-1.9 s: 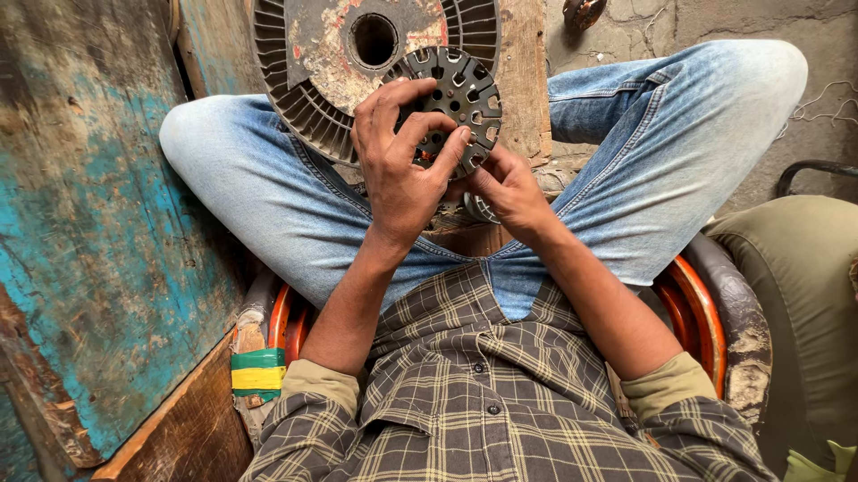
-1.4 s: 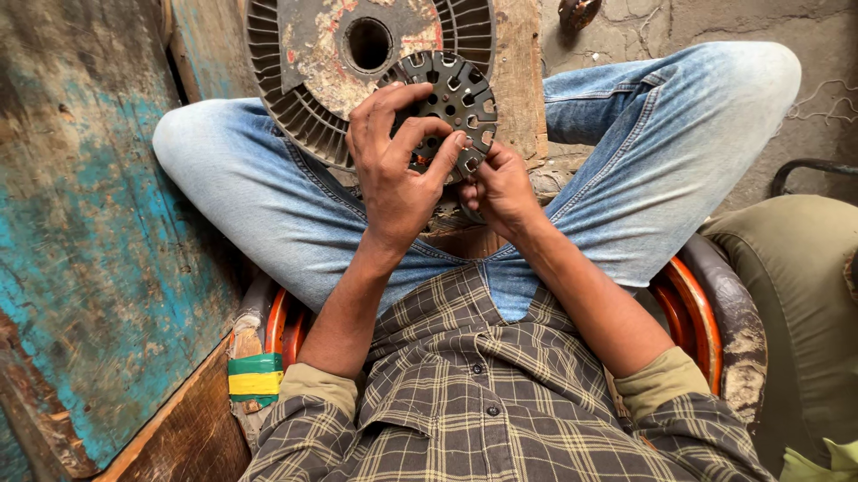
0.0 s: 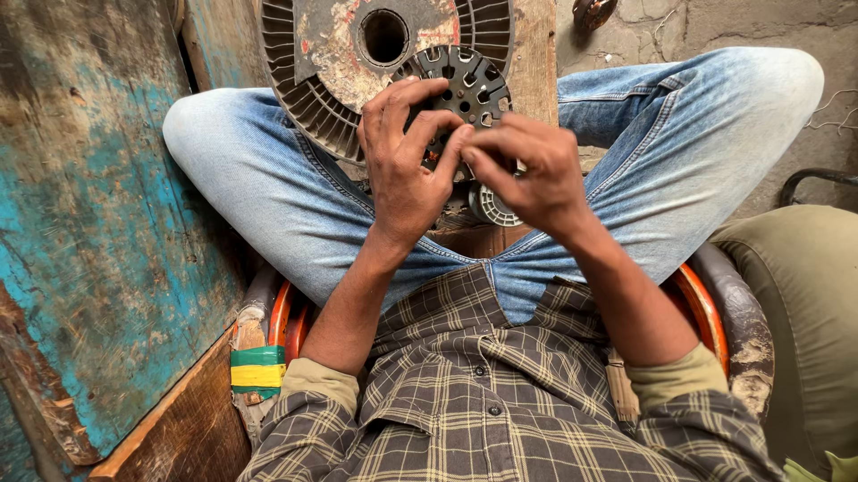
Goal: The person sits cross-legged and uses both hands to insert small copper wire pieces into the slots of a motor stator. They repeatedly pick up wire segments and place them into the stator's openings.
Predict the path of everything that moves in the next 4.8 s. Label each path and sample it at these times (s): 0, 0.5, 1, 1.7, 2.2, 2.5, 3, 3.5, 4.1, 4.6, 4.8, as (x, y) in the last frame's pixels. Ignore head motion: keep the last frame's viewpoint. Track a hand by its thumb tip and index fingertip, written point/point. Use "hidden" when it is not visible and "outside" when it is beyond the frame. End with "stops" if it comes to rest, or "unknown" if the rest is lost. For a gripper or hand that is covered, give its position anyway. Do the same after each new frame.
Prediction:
small grey wire spool: (499, 199) (499, 199) (499, 199) (499, 199) (499, 199) (499, 199) (499, 199) (499, 199) (521, 205) (498, 197) (491, 200)
thin copper wire: (468, 146) (496, 137) (487, 157) (482, 168) (479, 177) (476, 178) (470, 133) (506, 150) (489, 153) (493, 153) (484, 167)
right hand: (471, 140)/(468, 141) (509, 138)/(507, 137) (497, 159)/(499, 166) (475, 158)/(472, 151) (480, 191)/(479, 183) (481, 188)/(483, 183) (470, 136)/(477, 130) (516, 154)/(520, 149) (507, 184)/(499, 150) (509, 226)/(505, 174) (483, 233)/(471, 196)

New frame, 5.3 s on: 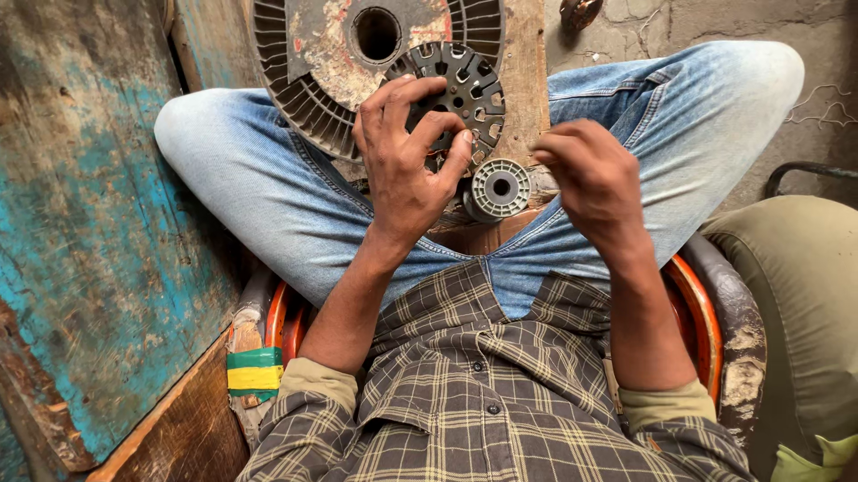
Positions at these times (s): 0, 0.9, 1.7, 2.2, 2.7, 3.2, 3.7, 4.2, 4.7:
thin copper wire: (528, 153) (493, 192) (485, 160) (482, 146) (490, 155) (467, 142) (466, 174) (463, 147) (483, 130)
right hand: (531, 154)/(536, 144) (508, 224)/(505, 193) (769, 171)/(787, 131) (484, 156)/(494, 133) (497, 166)/(503, 160) (467, 154)/(465, 155) (471, 188)/(470, 180) (467, 153)/(469, 150) (494, 128)/(499, 124)

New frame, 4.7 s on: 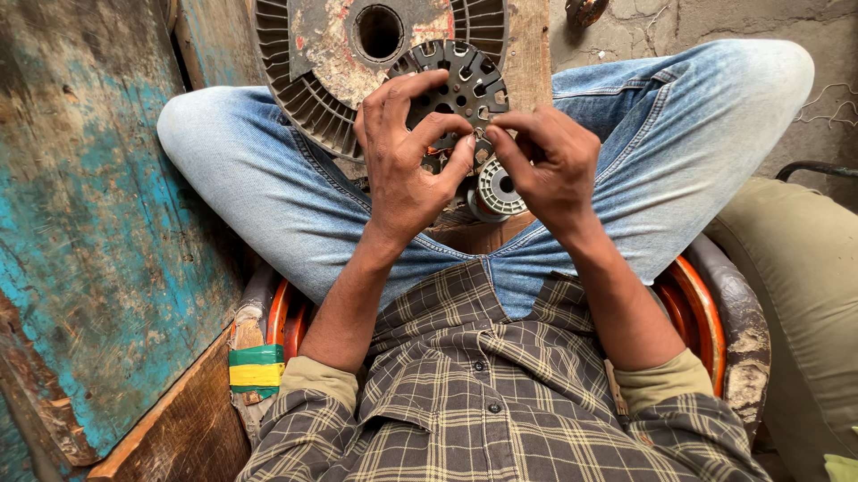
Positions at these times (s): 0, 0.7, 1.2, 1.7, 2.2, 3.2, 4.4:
thin copper wire: (483, 130) (476, 156) (472, 174) (462, 125) (477, 129) (497, 147) (481, 159)
left hand: (468, 144)/(463, 138) (474, 130)/(458, 131) (474, 132)/(459, 131) (451, 130)/(454, 118) (461, 154)/(462, 149) (469, 153)/(478, 134) (470, 149)/(473, 137)
right hand: (494, 128)/(499, 124) (470, 169)/(468, 169) (477, 183)/(478, 174) (465, 125)/(474, 118) (484, 125)/(492, 121) (508, 151)/(509, 145) (481, 166)/(476, 160)

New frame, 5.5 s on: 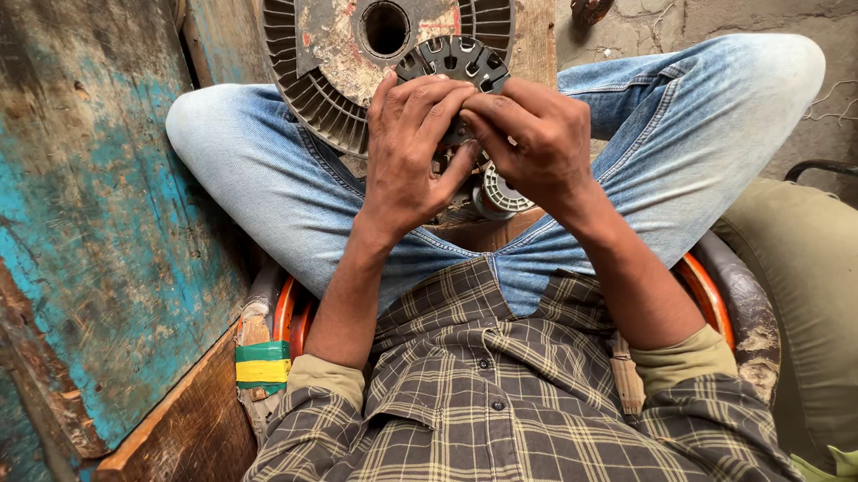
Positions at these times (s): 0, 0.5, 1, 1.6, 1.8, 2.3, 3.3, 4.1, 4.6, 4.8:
thin copper wire: hidden (495, 139) (484, 151) (472, 166) (468, 171) (474, 163) (490, 141) (473, 162) (479, 115) (491, 116)
left hand: (475, 147)/(467, 90) (478, 128)/(465, 131) (473, 126)/(465, 122) (470, 124)/(464, 122) (471, 126)/(465, 124) (472, 127)/(466, 121) (480, 128)/(467, 129) (456, 126)/(465, 115) (469, 140)/(469, 126) (474, 139)/(469, 135)
right hand: (461, 116)/(467, 103) (505, 144)/(510, 140) (466, 139)/(456, 134) (477, 188)/(477, 178) (473, 194)/(474, 184) (482, 175)/(482, 165) (498, 147)/(498, 143) (481, 180)/(478, 167) (481, 106)/(484, 101) (505, 107)/(505, 106)

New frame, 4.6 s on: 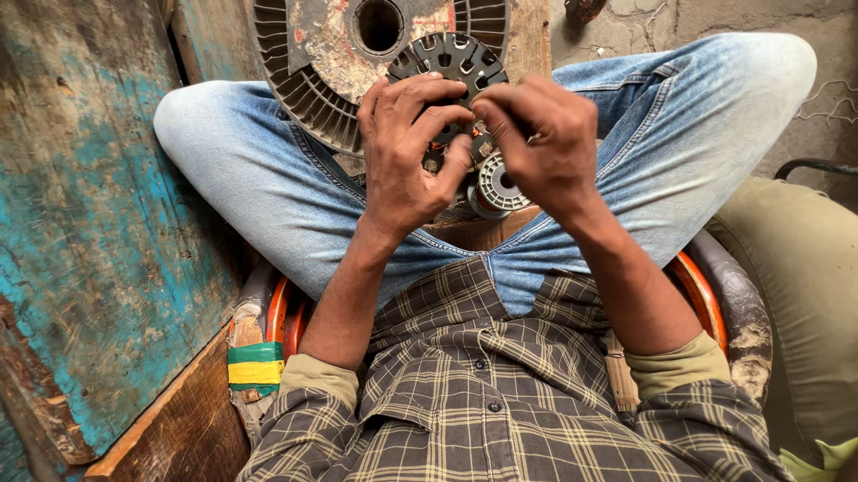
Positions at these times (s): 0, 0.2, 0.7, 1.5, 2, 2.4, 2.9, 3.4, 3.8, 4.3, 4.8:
thin copper wire: (475, 115) (487, 116) (491, 142) (485, 136) (469, 139) (467, 167) (472, 165) (462, 135) (473, 116) (496, 142) (488, 150)
left hand: (465, 141)/(465, 126) (470, 139)/(465, 135) (472, 125)/(458, 130) (471, 125)/(458, 128) (465, 118)/(458, 116) (465, 120)/(457, 117) (474, 127)/(461, 122) (461, 120)/(460, 110) (471, 136)/(464, 124) (477, 125)/(463, 127) (472, 123)/(457, 125)
right hand: (476, 107)/(480, 102) (501, 107)/(501, 106) (506, 148)/(502, 147) (481, 132)/(469, 130) (461, 178)/(463, 181) (471, 186)/(469, 181) (483, 182)/(480, 172) (460, 142)/(472, 131) (476, 115)/(489, 106) (507, 149)/(511, 144) (468, 135)/(463, 133)

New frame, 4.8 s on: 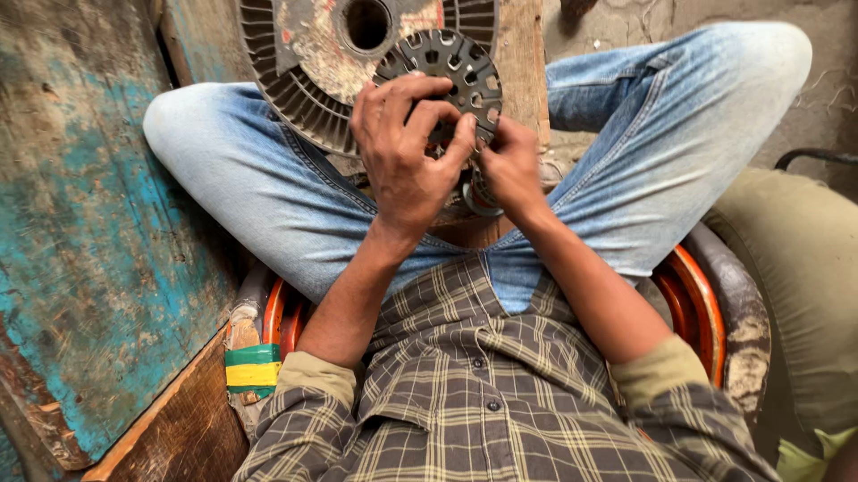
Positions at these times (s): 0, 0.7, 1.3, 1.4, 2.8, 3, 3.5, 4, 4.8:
thin copper wire: (486, 147) (474, 159) (473, 115) (481, 118) (476, 144) (474, 150) (470, 168) (474, 159) (492, 135)
left hand: (470, 120)/(455, 122) (471, 118)/(459, 120) (463, 131)/(461, 123) (468, 128)/(462, 121) (467, 139)/(471, 124) (470, 141)/(475, 128) (469, 136)/(473, 128) (470, 137)/(472, 127) (474, 125)/(460, 129)
right hand: (466, 132)/(460, 130) (481, 176)/(484, 168) (479, 107)/(485, 101) (490, 110)/(495, 106) (477, 140)/(468, 135) (468, 149)/(459, 149) (477, 181)/(472, 171) (483, 166)/(481, 161) (504, 132)/(510, 131)

